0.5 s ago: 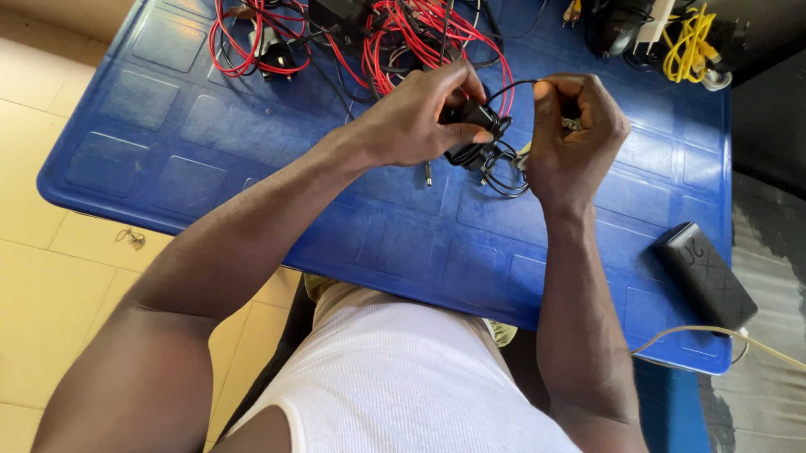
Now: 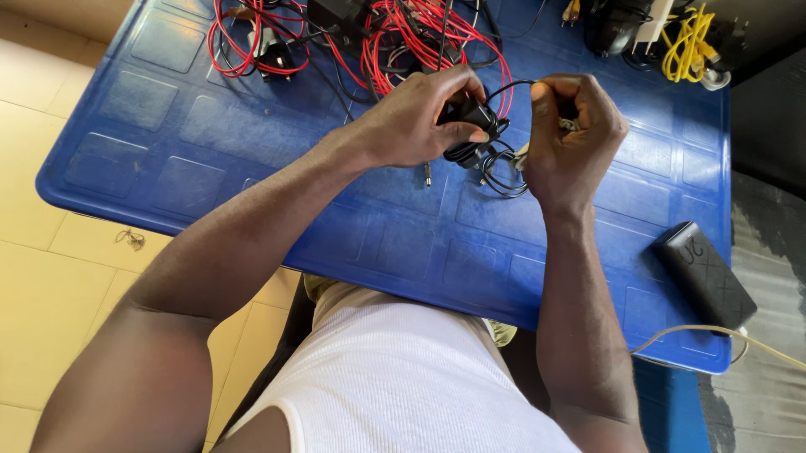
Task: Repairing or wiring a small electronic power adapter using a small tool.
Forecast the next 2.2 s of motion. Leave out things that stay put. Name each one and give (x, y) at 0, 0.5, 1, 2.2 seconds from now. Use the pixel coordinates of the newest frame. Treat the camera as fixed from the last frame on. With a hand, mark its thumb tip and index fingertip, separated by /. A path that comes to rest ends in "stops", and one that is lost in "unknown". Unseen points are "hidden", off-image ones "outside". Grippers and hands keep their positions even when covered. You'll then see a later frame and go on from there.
black power adapter with wrapped cord: (470, 128) (467, 111) (462, 89) (465, 84)
left hand: (487, 142)/(480, 105) (482, 115)/(466, 84) (475, 79)/(452, 59) (465, 63)/(450, 62)
right hand: (534, 81)/(541, 91) (533, 82)/(541, 93) (498, 105)/(504, 108) (493, 105)/(497, 99)

